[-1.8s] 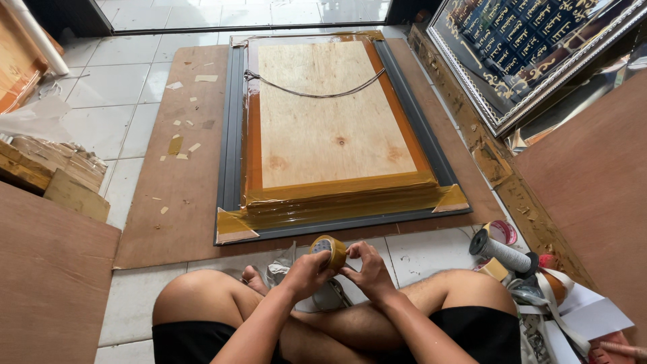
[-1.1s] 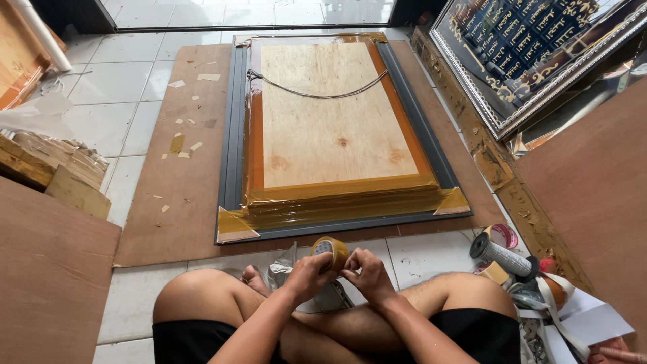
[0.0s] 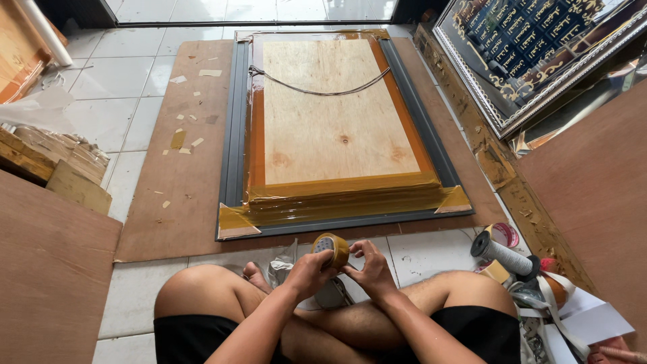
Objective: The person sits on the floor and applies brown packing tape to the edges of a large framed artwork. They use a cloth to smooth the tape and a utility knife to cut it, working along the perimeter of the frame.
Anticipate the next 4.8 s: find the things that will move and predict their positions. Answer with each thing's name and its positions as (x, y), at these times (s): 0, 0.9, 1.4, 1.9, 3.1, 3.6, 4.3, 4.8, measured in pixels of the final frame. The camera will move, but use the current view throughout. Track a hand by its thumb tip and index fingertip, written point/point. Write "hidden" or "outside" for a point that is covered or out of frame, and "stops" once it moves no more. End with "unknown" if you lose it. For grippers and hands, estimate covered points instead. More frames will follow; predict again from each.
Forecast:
left hand: (338, 272)/(325, 267) (340, 268)/(326, 266) (336, 267)/(329, 261) (338, 269)/(330, 266) (330, 260)/(333, 250) (332, 264)/(334, 256) (335, 267)/(333, 263) (335, 258)/(337, 249)
right hand: (340, 268)/(351, 253) (342, 264)/(353, 262) (346, 256)/(352, 238) (353, 253)/(353, 249) (344, 251)/(346, 250) (351, 247)/(346, 237) (347, 251)/(349, 251) (349, 249)/(349, 248)

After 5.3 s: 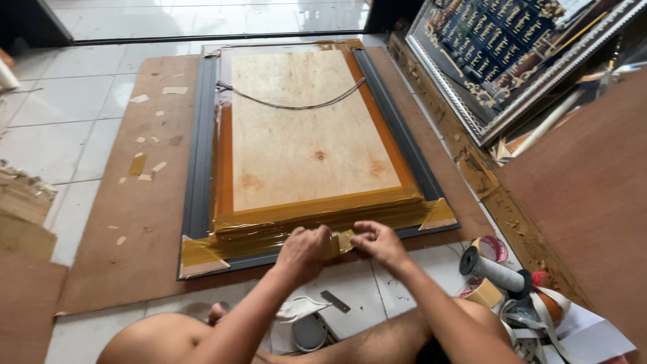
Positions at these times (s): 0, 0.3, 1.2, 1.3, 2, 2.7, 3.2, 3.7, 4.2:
brown packing tape roll: (326, 246) (277, 233) (324, 263) (324, 265) (324, 264) (338, 248) (323, 231) stops
small scrap of brown tape: hidden (454, 207) hidden hidden hidden (366, 288) stops
left hand: (319, 256)/(324, 237) (280, 246)/(282, 223) (321, 271)/(327, 251) (319, 275)/(326, 254) (327, 276)/(329, 250) (349, 260)/(337, 238) (325, 232)/(332, 217) (328, 244)/(323, 224) (334, 246)/(332, 225)
right hand: (351, 240)/(355, 225) (452, 200)/(457, 201) (360, 287)/(372, 271) (359, 290)/(374, 279) (333, 257)/(338, 247) (351, 234)/(353, 234) (397, 212)/(402, 206) (456, 215)/(468, 214) (454, 215)/(468, 214)

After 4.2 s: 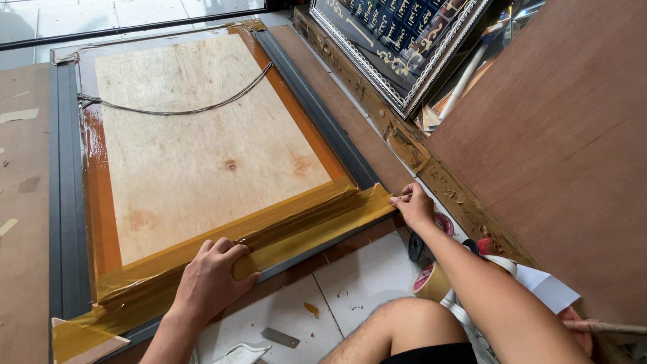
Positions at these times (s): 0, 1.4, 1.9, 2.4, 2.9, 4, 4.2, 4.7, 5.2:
brown packing tape roll: (239, 265) (231, 268) (226, 274) (223, 277) (234, 268) (240, 262) stops
white cloth rag: (239, 355) (239, 355) (239, 355) (212, 354) (382, 250) (389, 193) (364, 206) (387, 195) (318, 226)
left hand: (257, 278)/(251, 253) (245, 280)/(239, 253) (240, 282)/(228, 253) (239, 286)/(225, 259) (249, 278)/(236, 251) (257, 271)/(245, 247) (258, 271)/(246, 246) (256, 271)/(243, 249) (260, 270)/(248, 246)
right hand: (391, 199)/(404, 195) (382, 186)/(389, 188) (233, 354)/(237, 349) (217, 349)/(227, 349) (357, 245)/(359, 234) (398, 230)/(388, 198) (376, 242)/(361, 218) (387, 234)/(387, 204) (331, 263)/(312, 244)

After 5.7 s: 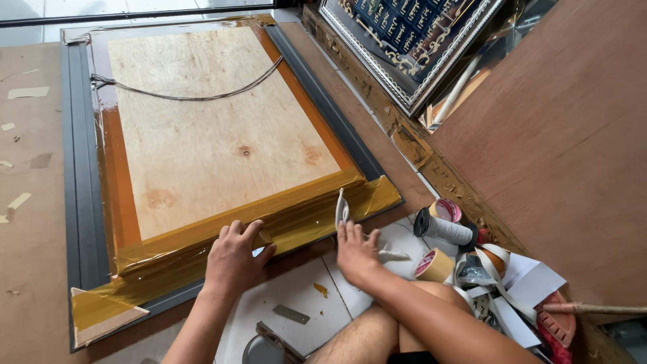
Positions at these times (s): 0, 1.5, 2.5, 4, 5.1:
brown packing tape roll: (255, 241) (132, 310) (148, 289) (142, 289) outside
white cloth rag: (344, 214) (332, 213) (255, 245) (264, 237) (126, 293)
left hand: (273, 249)/(260, 225) (155, 311)/(149, 278) (169, 294)/(171, 268) (165, 297)/(165, 269) outside
right hand: (351, 252)/(342, 228) (340, 247)/(329, 222) (265, 279)/(257, 259) (276, 273)/(269, 256) (147, 342)/(121, 303)

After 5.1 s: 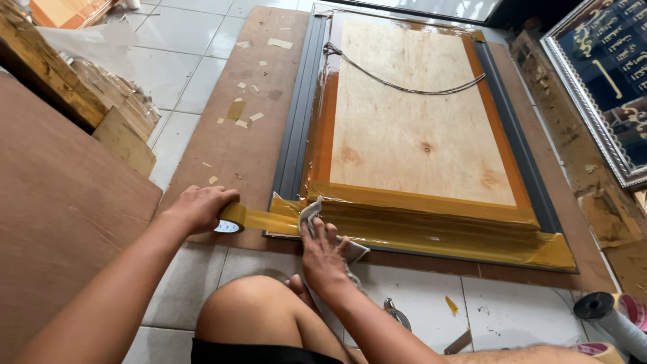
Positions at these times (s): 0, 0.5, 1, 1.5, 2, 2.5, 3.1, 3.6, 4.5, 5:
brown packing tape roll: (228, 217) (262, 193) (230, 216) (234, 217) (231, 215) (224, 214) (231, 216) (244, 224) stops
white cloth rag: (312, 216) (379, 227) (380, 227) (310, 217) (405, 228) (269, 214) (343, 233) (449, 296) (454, 287) (454, 287)
metal utility knife blade: (458, 343) (458, 343) (458, 343) (458, 343) hidden hidden hidden hidden hidden (381, 254)
left hand: (225, 222)/(233, 205) (262, 201)/(264, 180) (239, 200)/(237, 200) (244, 205)/(242, 201) (246, 205)/(205, 211) (238, 200)/(205, 205) (255, 205)/(205, 194) (404, 332)/(421, 309) (397, 320)/(413, 317) (285, 186)/(278, 179)
right hand: (308, 261)/(303, 222) (396, 271)/(377, 228) (395, 267)/(377, 231) (320, 248)/(304, 223) (416, 264)/(404, 245) (282, 242)/(266, 222) (360, 250)/(352, 243) (466, 272)/(479, 281) (431, 337)/(436, 327) (379, 263)/(378, 265)

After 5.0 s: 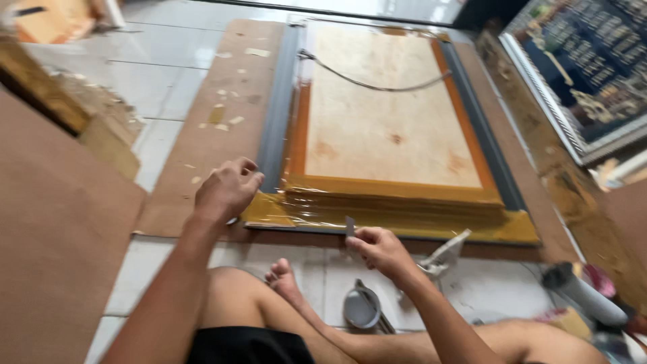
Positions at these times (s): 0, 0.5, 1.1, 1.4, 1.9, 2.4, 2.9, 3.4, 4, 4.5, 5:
brown packing tape roll: (224, 214) (216, 211) (213, 211) (215, 211) (272, 211) (380, 234) (382, 238) (372, 212) (416, 219) stops
metal utility knife blade: (350, 231) (251, 228) (249, 239) (248, 244) (393, 266) (389, 272) (394, 276) stops
left hand: (261, 176)/(255, 170) (234, 201)/(194, 197) (229, 206)/(196, 193) (231, 205)/(203, 194) (301, 210)/(273, 197) (386, 223)/(372, 237) (391, 234)/(375, 242) (363, 224)/(371, 199) (420, 228)/(415, 208) (417, 229)/(411, 209) (420, 235)/(417, 214)
right hand: (351, 242)/(351, 245) (250, 217)/(261, 224) (249, 218)/(253, 225) (246, 250)/(252, 256) (397, 266)/(403, 274) (388, 280)/(397, 284) (404, 230)/(402, 240) (485, 208)/(486, 208) (545, 228)/(553, 229) (544, 233)/(543, 239) (544, 235)/(544, 241)

